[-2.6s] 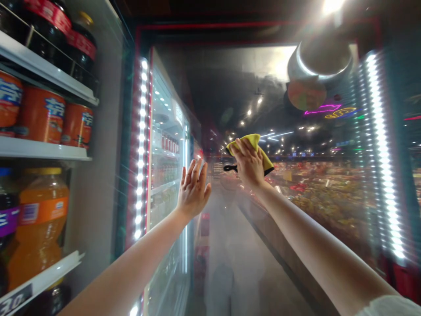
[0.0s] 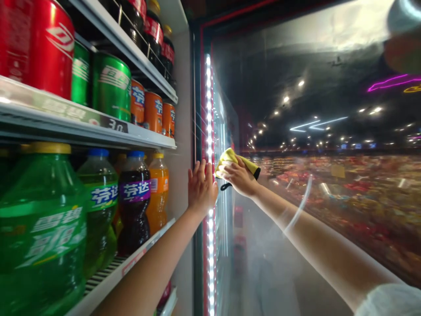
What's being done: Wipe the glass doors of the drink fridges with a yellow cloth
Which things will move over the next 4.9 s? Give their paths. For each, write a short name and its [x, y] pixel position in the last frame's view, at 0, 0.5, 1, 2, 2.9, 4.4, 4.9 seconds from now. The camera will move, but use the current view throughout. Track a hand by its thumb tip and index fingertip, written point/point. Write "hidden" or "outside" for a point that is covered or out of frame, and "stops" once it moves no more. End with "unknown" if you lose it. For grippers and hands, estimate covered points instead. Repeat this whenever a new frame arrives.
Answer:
yellow cleaning cloth: [236, 165] [236, 176] [236, 187] [278, 192] [341, 200] [406, 190] [391, 186]
left hand: [214, 183]/[212, 164] [212, 189]/[210, 170] [212, 196]/[211, 178] [238, 195]/[236, 174] [271, 199]/[271, 176] [364, 215]/[383, 189] [413, 202]/outside

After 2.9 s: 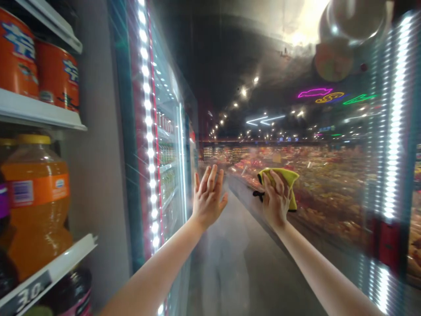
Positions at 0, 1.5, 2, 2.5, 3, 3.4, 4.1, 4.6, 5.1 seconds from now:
yellow cleaning cloth: [279, 186] [317, 174] [308, 171] [301, 174] [302, 187] [296, 153] [333, 159] [340, 159] [353, 163]
left hand: [224, 192]/[223, 169] [293, 196]/[306, 175] [318, 181]/[331, 160] [316, 187]/[319, 166] [313, 203]/[319, 184] [310, 166]/[311, 145] [339, 175]/[347, 152] [347, 176]/[357, 156] [358, 180]/[373, 162]
right hand: [266, 186]/[260, 171] [319, 175]/[309, 158] [369, 171]/[353, 164] [368, 181]/[357, 175] [356, 187]/[348, 175] [361, 187]/[353, 175] [379, 188]/[366, 177] [387, 190]/[372, 182] [392, 180]/[377, 173]

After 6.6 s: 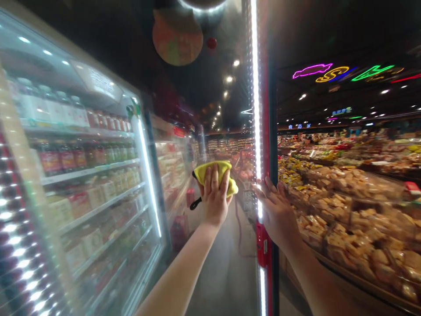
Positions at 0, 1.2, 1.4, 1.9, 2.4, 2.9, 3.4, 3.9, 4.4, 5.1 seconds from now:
yellow cleaning cloth: [216, 178] [190, 183] [155, 195] [145, 210] [137, 221] [124, 220] [112, 216] [101, 216] [70, 214] [38, 234]
left hand: [231, 192]/[232, 174] [200, 197]/[197, 179] [180, 201]/[173, 184] [165, 215]/[159, 198] [152, 228]/[149, 210] [137, 229]/[135, 212] [124, 226]/[123, 209] [115, 227]/[112, 208] [93, 223]/[81, 206] [66, 241]/[43, 225]
right hand: [265, 202]/[250, 185] [221, 197]/[203, 181] [219, 199]/[202, 183] [194, 212]/[178, 197] [168, 222]/[153, 207] [149, 220]/[136, 207] [126, 226]/[118, 212] [114, 226]/[95, 213] [100, 230]/[82, 216] [76, 245]/[76, 228]

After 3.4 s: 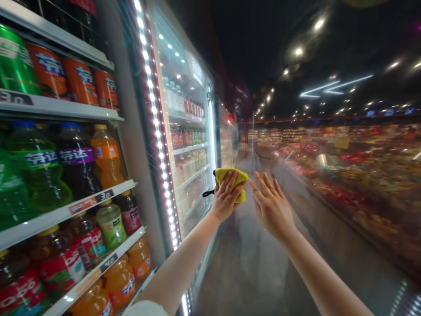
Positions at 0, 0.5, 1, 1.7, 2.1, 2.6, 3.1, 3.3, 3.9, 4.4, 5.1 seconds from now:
yellow cleaning cloth: [231, 183] [219, 182] [199, 175] [179, 186] [181, 182] [184, 189] [192, 183] [206, 201] [217, 202] [229, 206] [225, 200]
left hand: [238, 194]/[242, 179] [228, 193]/[229, 176] [213, 186]/[208, 170] [193, 195]/[184, 179] [192, 194]/[187, 177] [196, 200]/[188, 184] [204, 194]/[189, 179] [212, 210]/[207, 194] [225, 211]/[223, 195] [236, 216]/[235, 198] [240, 209]/[231, 193]
right hand: [257, 195]/[248, 181] [245, 193]/[234, 177] [232, 193]/[221, 178] [210, 201]/[207, 187] [212, 201]/[210, 189] [214, 203]/[210, 189] [227, 209]/[222, 195] [234, 212]/[229, 199] [249, 214]/[242, 197] [276, 216]/[269, 196] [289, 219]/[279, 199]

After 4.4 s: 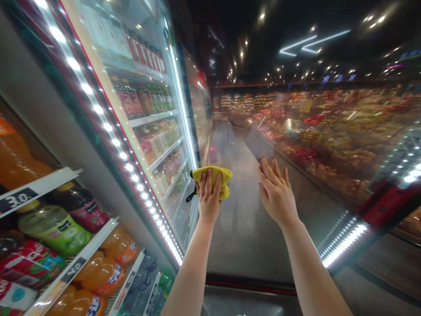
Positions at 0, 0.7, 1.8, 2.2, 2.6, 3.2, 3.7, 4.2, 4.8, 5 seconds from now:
yellow cleaning cloth: [212, 181] [208, 175] [252, 163] [271, 175] [290, 184] [305, 181] [334, 185] [347, 176] [322, 183] [312, 205]
left hand: [220, 189]/[219, 172] [225, 182]/[215, 166] [267, 173]/[259, 156] [281, 184]/[282, 167] [291, 191]/[306, 177] [308, 189]/[325, 175] [337, 191]/[356, 179] [351, 187]/[369, 174] [321, 194]/[337, 183] [313, 208]/[327, 197]
right hand: [262, 183]/[256, 165] [274, 183]/[265, 166] [312, 190]/[307, 171] [327, 191]/[324, 173] [329, 196]/[324, 177] [356, 190]/[342, 176] [381, 197]/[371, 183] [402, 195]/[393, 183] [376, 203]/[371, 188] [368, 205]/[362, 192]

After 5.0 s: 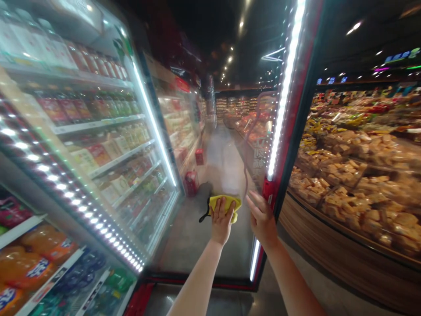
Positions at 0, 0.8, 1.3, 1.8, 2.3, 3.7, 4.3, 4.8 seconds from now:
yellow cleaning cloth: [224, 207] [185, 198] [164, 199] [147, 201] [141, 205] [108, 209] [106, 217] [99, 215]
left hand: [228, 210]/[235, 200] [193, 209]/[196, 194] [178, 207]/[174, 194] [163, 209]/[154, 195] [154, 213]/[151, 198] [122, 217]/[114, 201] [110, 221]/[116, 209] [109, 220]/[100, 206]
right hand: [253, 207]/[243, 195] [221, 208]/[211, 195] [204, 210]/[192, 197] [190, 212]/[178, 198] [178, 215]/[168, 201] [141, 223]/[126, 211] [123, 224]/[111, 211] [121, 226]/[107, 214]

